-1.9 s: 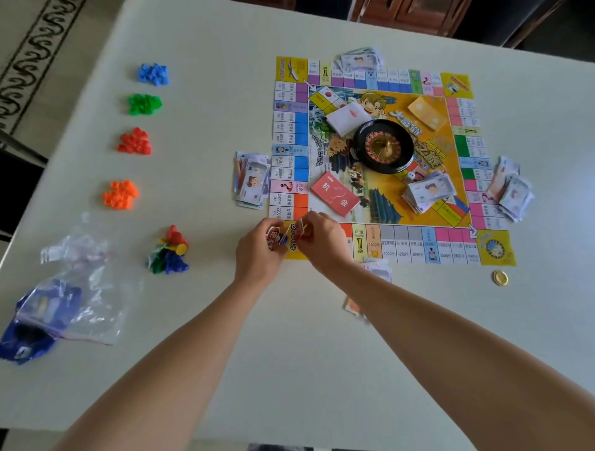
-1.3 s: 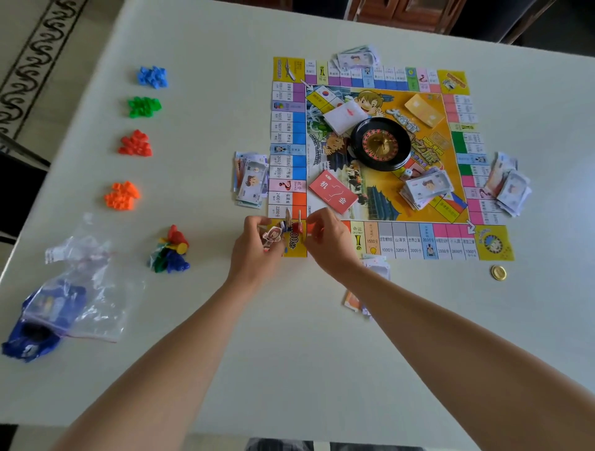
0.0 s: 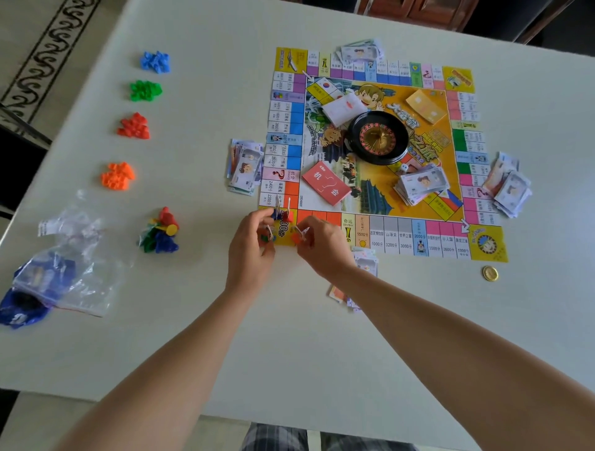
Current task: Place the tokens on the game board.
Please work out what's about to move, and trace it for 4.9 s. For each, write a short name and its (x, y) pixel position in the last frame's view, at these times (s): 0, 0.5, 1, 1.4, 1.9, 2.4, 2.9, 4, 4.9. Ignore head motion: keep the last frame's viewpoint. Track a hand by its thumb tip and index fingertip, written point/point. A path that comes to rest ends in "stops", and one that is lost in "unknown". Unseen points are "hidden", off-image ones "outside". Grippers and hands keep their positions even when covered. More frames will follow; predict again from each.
character token with orange base: (299, 235) (289, 231) stops
bunch of orange plastic pieces: (117, 176) (117, 176) (117, 176) (117, 176) (117, 176) (117, 172) (178, 161) (193, 143) (193, 143)
bunch of red plastic pieces: (134, 126) (134, 126) (134, 126) (134, 126) (134, 126) (134, 126) (134, 126) (138, 129) (106, 117)
left hand: (268, 243)/(269, 209) (274, 237)/(268, 225) (250, 254)/(252, 238) (192, 246)/(193, 231) (99, 177)/(91, 154) (118, 183)/(115, 161) (175, 166)/(176, 151) (141, 141)/(135, 118) (104, 111)/(101, 102)
right hand: (299, 239)/(298, 230) (288, 234)/(292, 226) (312, 250)/(312, 247) (247, 276)/(241, 272) (131, 193)/(132, 155) (119, 180)/(127, 160) (183, 167)/(187, 151) (137, 141)/(138, 111) (152, 109)/(152, 117)

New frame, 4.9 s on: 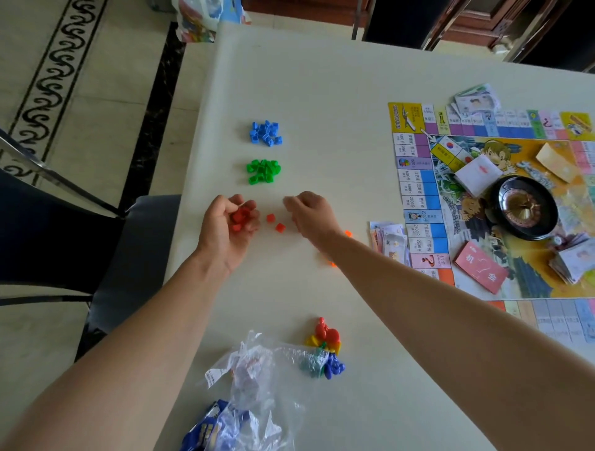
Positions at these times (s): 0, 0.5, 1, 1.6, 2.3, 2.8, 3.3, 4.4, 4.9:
bunch of red plastic pieces: (244, 219) (232, 219) (335, 204) (488, 187) (514, 95) (509, 98) (510, 101) (523, 99) (520, 99)
left hand: (239, 210)/(241, 204) (232, 202)/(232, 212) (305, 206)/(320, 207) (480, 180)/(492, 180) (507, 94)/(510, 92) (515, 91)/(515, 80) (517, 108)/(519, 80) (514, 100)/(513, 86) (395, 164)/(401, 161)
right hand: (288, 200)/(292, 211) (266, 227)/(276, 210) (361, 186)/(366, 190) (511, 168)/(519, 175) (528, 95)/(514, 91) (524, 93)/(517, 88) (524, 109)/(534, 76) (544, 103)/(544, 87) (436, 153)/(423, 155)

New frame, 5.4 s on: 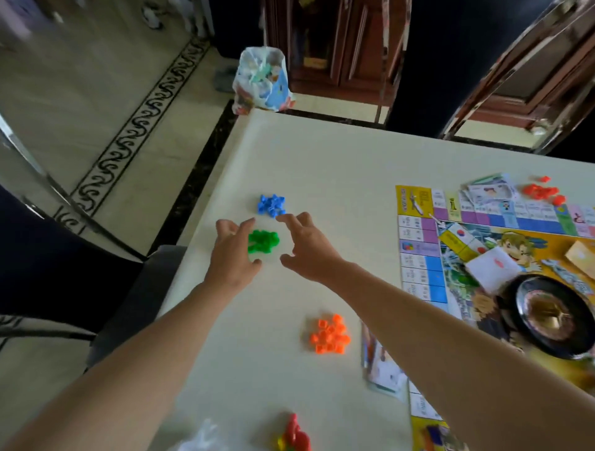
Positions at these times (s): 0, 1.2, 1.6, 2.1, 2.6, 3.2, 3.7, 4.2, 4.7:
bunch of green plastic pieces: (262, 242) (250, 241) (269, 241) (235, 239) (311, 226) (272, 229) (295, 236) (518, 305) outside
left hand: (259, 263)/(251, 220) (234, 223)/(228, 234) (277, 259)/(260, 245) (236, 231)/(246, 236) (250, 214)/(256, 219) (265, 215)/(257, 215) (273, 222)/(281, 226) (500, 285)/(518, 296) outside
right hand: (285, 256)/(279, 216) (288, 226)/(290, 234) (258, 236)/(280, 216) (279, 223)/(282, 228) (308, 220)/(305, 216) (276, 225)/(281, 215) (315, 225)/(306, 225) (535, 286)/(534, 293) outside

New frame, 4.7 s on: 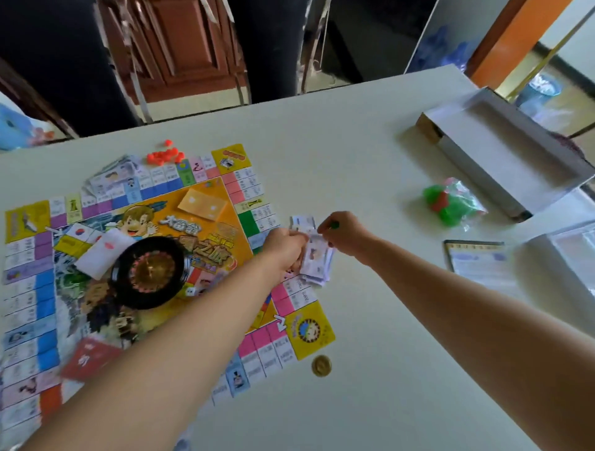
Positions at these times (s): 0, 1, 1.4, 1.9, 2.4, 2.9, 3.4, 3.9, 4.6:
bunch of green plastic pieces: (333, 225) (353, 220) (354, 221) (351, 222) (356, 221) (356, 221) hidden hidden hidden
left hand: (299, 243)/(308, 242) (345, 228)/(346, 207) (343, 233)/(342, 202) (340, 232)/(341, 209) (282, 229)/(288, 227) outside outside outside outside
right hand: (328, 232)/(321, 234) (358, 229)/(352, 207) (366, 237)/(358, 203) (365, 232)/(357, 210) (313, 229)/(299, 222) (24, 365)/(12, 368) outside outside outside

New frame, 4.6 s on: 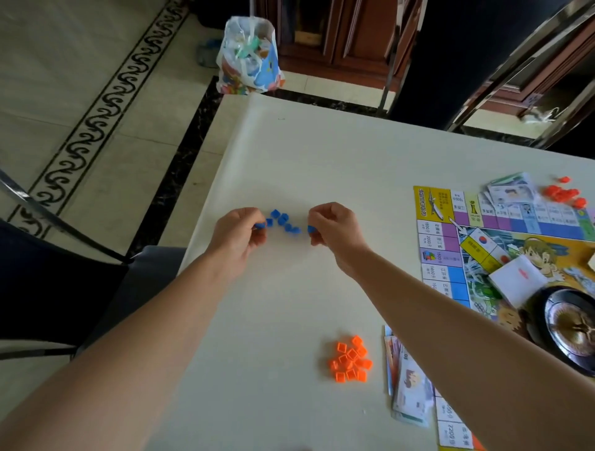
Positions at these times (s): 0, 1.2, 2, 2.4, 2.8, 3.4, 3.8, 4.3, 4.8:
bunch of blue plastic pieces: (282, 222) (280, 230) (314, 230) (282, 232) (279, 239) (276, 228) (251, 253) (412, 311) outside
left hand: (261, 222)/(262, 218) (265, 220)/(271, 209) (260, 223)/(256, 212) (241, 217)/(249, 210) (255, 218)/(254, 234) (248, 227)/(251, 236) (252, 241)/(256, 248) (386, 300)/(393, 310) outside
right hand: (310, 222)/(311, 219) (283, 230)/(294, 214) (320, 215)/(311, 224) (305, 209)/(301, 226) (285, 240)/(298, 235) (275, 208)/(301, 234) (284, 225)/(290, 242) (438, 271)/(439, 298) outside

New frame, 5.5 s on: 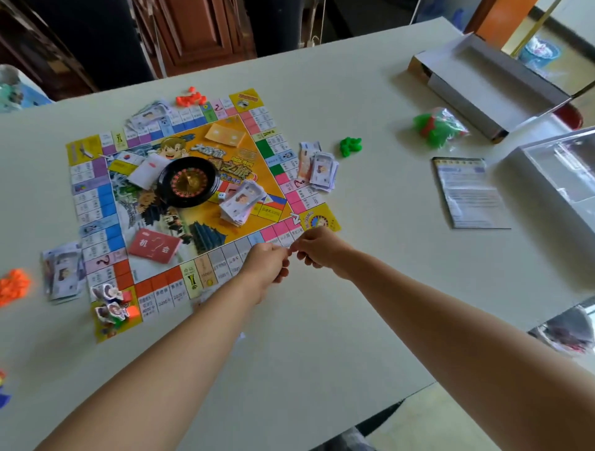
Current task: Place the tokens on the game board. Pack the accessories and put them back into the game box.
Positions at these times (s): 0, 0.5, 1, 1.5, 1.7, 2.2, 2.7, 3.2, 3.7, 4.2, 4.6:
bunch of blue plastic pieces: (238, 268) (280, 289) (278, 298) (283, 298) (285, 295) (283, 300) (283, 301) (283, 301) (283, 301) (283, 301) hidden
left hand: (284, 250)/(291, 254) (267, 302)/(268, 290) (266, 316)/(263, 299) (267, 320)/(254, 293) (268, 316)/(261, 290) (280, 316)/(262, 289) (140, 396)/(141, 382) outside outside outside outside
right hand: (296, 246)/(294, 253) (279, 289)/(277, 290) (285, 297)/(271, 287) (311, 300)/(290, 267) (310, 295)/(296, 267) (304, 300)/(288, 277) (179, 361)/(168, 372) outside outside outside outside

